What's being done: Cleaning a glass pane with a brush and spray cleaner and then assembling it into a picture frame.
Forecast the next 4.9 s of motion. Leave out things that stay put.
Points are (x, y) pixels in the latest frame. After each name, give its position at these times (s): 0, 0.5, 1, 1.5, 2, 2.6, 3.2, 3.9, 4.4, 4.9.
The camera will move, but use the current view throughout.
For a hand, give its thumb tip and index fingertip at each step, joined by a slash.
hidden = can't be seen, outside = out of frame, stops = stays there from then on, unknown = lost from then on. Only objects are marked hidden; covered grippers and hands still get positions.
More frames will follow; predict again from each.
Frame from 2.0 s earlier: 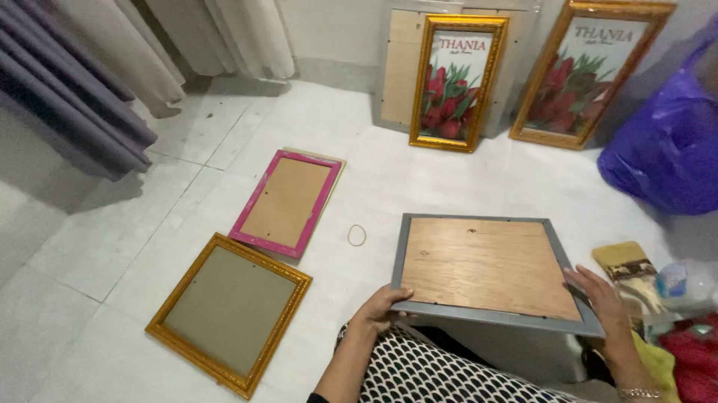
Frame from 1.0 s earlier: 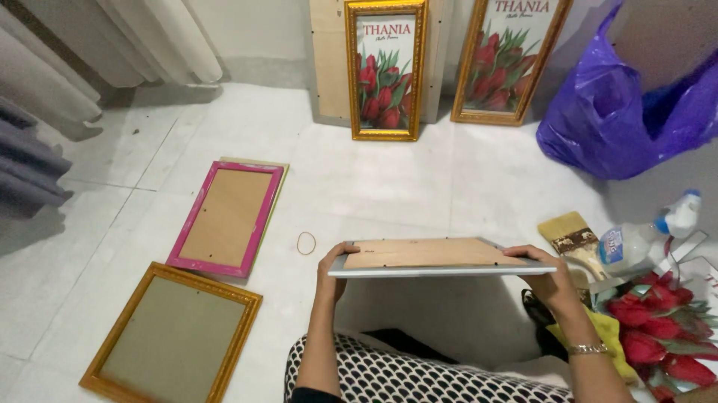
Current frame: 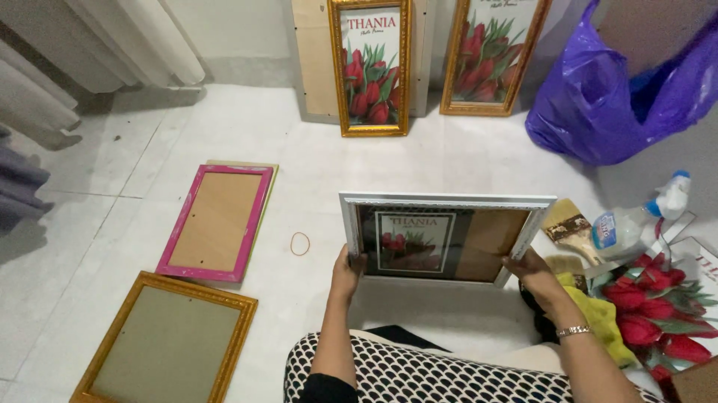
grey picture frame with glass pane: (440, 238) (438, 262) (433, 264) (442, 264) (435, 257) stops
plywood backing board: (488, 244) (438, 258) (433, 260) (441, 261) (435, 255) stops
paintbrush with red-tipped handle: (564, 269) (564, 269) (564, 269) (564, 269) (564, 269) (564, 269) (561, 278) (490, 271) (373, 276) (473, 264)
yellow cloth: (595, 319) (595, 319) (595, 319) (595, 319) (595, 319) (595, 319) (564, 338) (605, 346) stops
left hand: (367, 253)/(365, 252) (359, 246)/(368, 243) (361, 244)/(356, 233) (367, 268)/(366, 272) (372, 260)/(362, 256) (374, 271)/(353, 260) (363, 262)/(352, 259) (365, 259)/(364, 254) (356, 250)/(351, 250) (360, 250)/(355, 254)
right hand: (503, 263)/(513, 241) (509, 259)/(499, 247) (509, 251)/(499, 249) (513, 259)/(517, 240) (500, 272)/(512, 273) (552, 301)/(553, 275) (553, 306)/(570, 309) (496, 270)/(503, 267) (373, 279)/(378, 281) (475, 276)/(474, 270)

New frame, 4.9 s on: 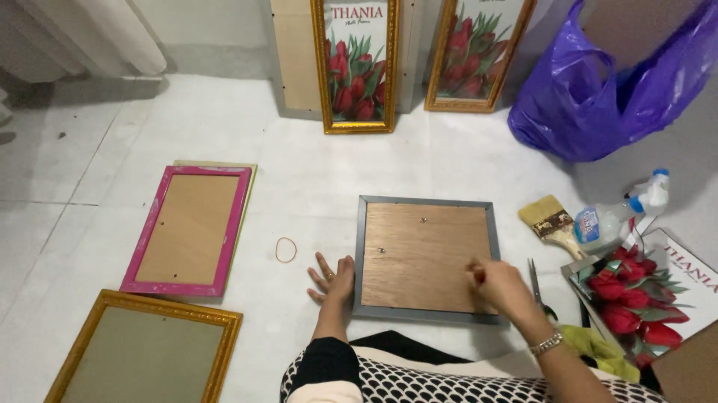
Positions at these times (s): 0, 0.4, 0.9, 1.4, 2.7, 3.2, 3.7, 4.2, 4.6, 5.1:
paintbrush with red-tipped handle: (477, 275) (423, 298) (473, 303) (515, 258) (369, 196) (515, 205) (379, 201) (443, 195) (376, 192) (378, 226)
left hand: (349, 255)/(343, 258) (351, 259)/(347, 262) (369, 265)/(354, 263) (376, 274)/(352, 264) (376, 273)/(354, 266) (378, 278)/(353, 270) (378, 274)/(355, 267) (377, 274)/(354, 265) (374, 265)/(355, 264) (349, 249)/(342, 254)
right hand: (470, 281)/(468, 274) (426, 291)/(427, 297) (474, 300)/(481, 297) (511, 249)/(523, 257) (365, 191)/(371, 195) (519, 196)/(519, 201) (384, 191)/(385, 199) (447, 183)/(450, 190) (379, 186)/(383, 194) (379, 221)/(384, 227)

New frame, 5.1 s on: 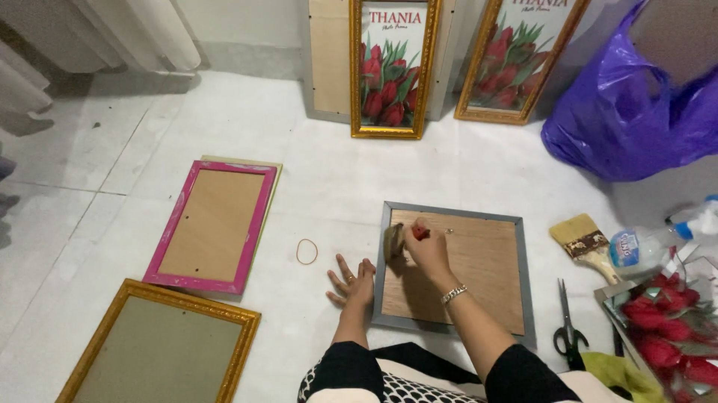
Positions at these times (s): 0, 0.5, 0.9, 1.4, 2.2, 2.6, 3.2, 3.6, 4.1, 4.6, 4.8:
paintbrush with red-tipped handle: (402, 238) (396, 300) (547, 314) (387, 249) (461, 220) (414, 211) (485, 224) (536, 242) (581, 312) (589, 299) (589, 299)
left hand: (368, 258)/(360, 262) (367, 258)/(358, 263) (370, 263)/(364, 267) (366, 262)/(359, 267) (397, 284)/(373, 277) (394, 282)/(372, 276) (394, 283)/(372, 277) (392, 282)/(371, 278) (374, 270)/(366, 275) (378, 275)/(369, 276) (375, 279)/(369, 274)
right hand: (401, 232)/(406, 238) (398, 289)/(403, 297) (551, 304)/(557, 309) (385, 244)/(389, 249) (455, 214)/(460, 219) (417, 203)/(422, 208) (490, 219)/(495, 220) (535, 233)/(542, 239) (589, 283)/(601, 285) (516, 305)/(514, 298) (528, 306)/(522, 302)

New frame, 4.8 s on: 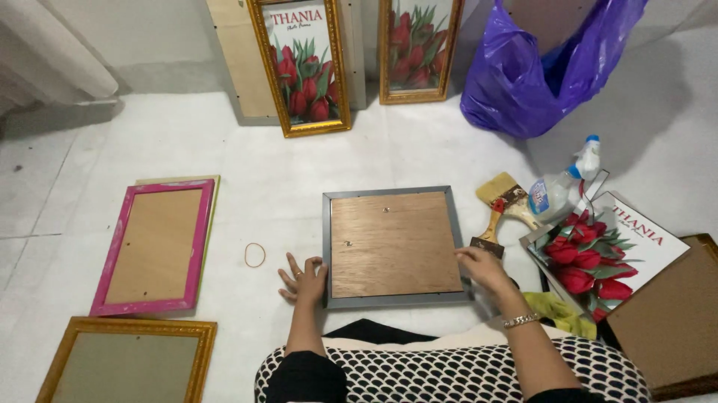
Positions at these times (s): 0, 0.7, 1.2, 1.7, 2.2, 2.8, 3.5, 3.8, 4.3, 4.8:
black and yellow pliers: hidden hidden hidden hidden hidden (510, 234) (465, 234) (449, 231) (445, 228) (472, 224)
black scissors: (510, 285) (497, 291) (506, 272) stops
left hand: (324, 263)/(319, 260) (351, 276)/(318, 254) (348, 274)/(318, 253) (345, 265)/(324, 243) (356, 269)/(330, 239) stops
right hand: (457, 256)/(454, 254) (478, 286)/(504, 264) (464, 257)/(456, 253) (459, 235)/(453, 245) (530, 272)/(550, 273) (507, 227)/(512, 225) (462, 240)/(457, 236) (452, 230)/(447, 231) (451, 228)/(447, 242) (473, 231)/(476, 230)

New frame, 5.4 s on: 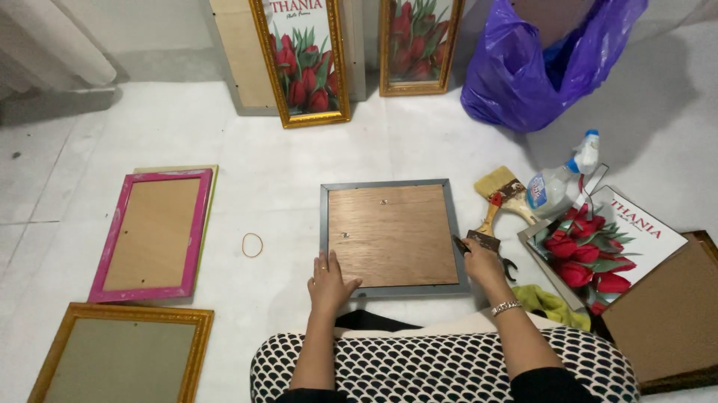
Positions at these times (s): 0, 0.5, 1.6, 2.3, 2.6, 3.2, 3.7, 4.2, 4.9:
plywood backing board: (390, 236) (390, 238) (390, 238) (390, 235) (391, 231) (390, 230) (403, 220) (381, 222) (247, 235)
black and yellow pliers: (463, 247) (463, 251) (466, 254) (468, 255) (467, 247) (474, 237) hidden hidden (478, 239)
left hand: (361, 281)/(333, 252) (365, 282)/(332, 251) (371, 290)/(331, 247) (372, 293)/(333, 247) (374, 293)/(335, 245) (373, 291)/(337, 245) (336, 245)/(320, 238) (322, 249)/(327, 255) (238, 269)/(238, 285)
right hand: (467, 255)/(463, 243) (465, 259)/(466, 248) (476, 259)/(469, 251) (468, 250)/(469, 248) (463, 239)/(464, 242) (453, 223)/(453, 235) (474, 222)/(468, 219) (492, 218)/(474, 223) (463, 238)/(458, 240)

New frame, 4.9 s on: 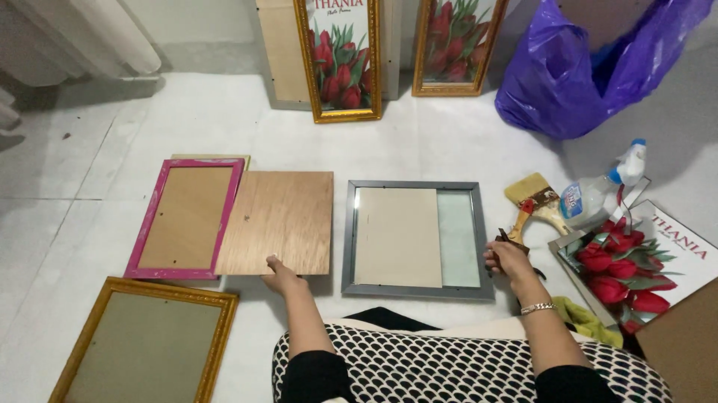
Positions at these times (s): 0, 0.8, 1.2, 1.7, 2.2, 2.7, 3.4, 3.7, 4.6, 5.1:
plywood backing board: (277, 223) (292, 230) stops
black and yellow pliers: (510, 244) (523, 260) stops
beige-backed paper insert: (397, 237) (397, 237) (397, 237) (404, 233) (409, 233) (425, 201) (408, 207) (421, 206) (676, 229) (715, 338)
left hand: (268, 255)/(265, 270) (282, 265)/(265, 285) (376, 261)/(366, 246) (381, 260)/(363, 244) (381, 257)/(373, 247) (394, 260)/(385, 247) (388, 256)/(382, 246) (387, 254)/(387, 244) (402, 260)/(399, 255) (385, 258)/(387, 257)
right hand: (493, 242)/(488, 244) (464, 257)/(459, 259) (447, 267)/(446, 265) (439, 274)/(443, 266) (452, 261)/(445, 246) (455, 248)/(458, 232) (433, 262)/(435, 245) (451, 252)/(453, 234) outside (710, 379)/outside

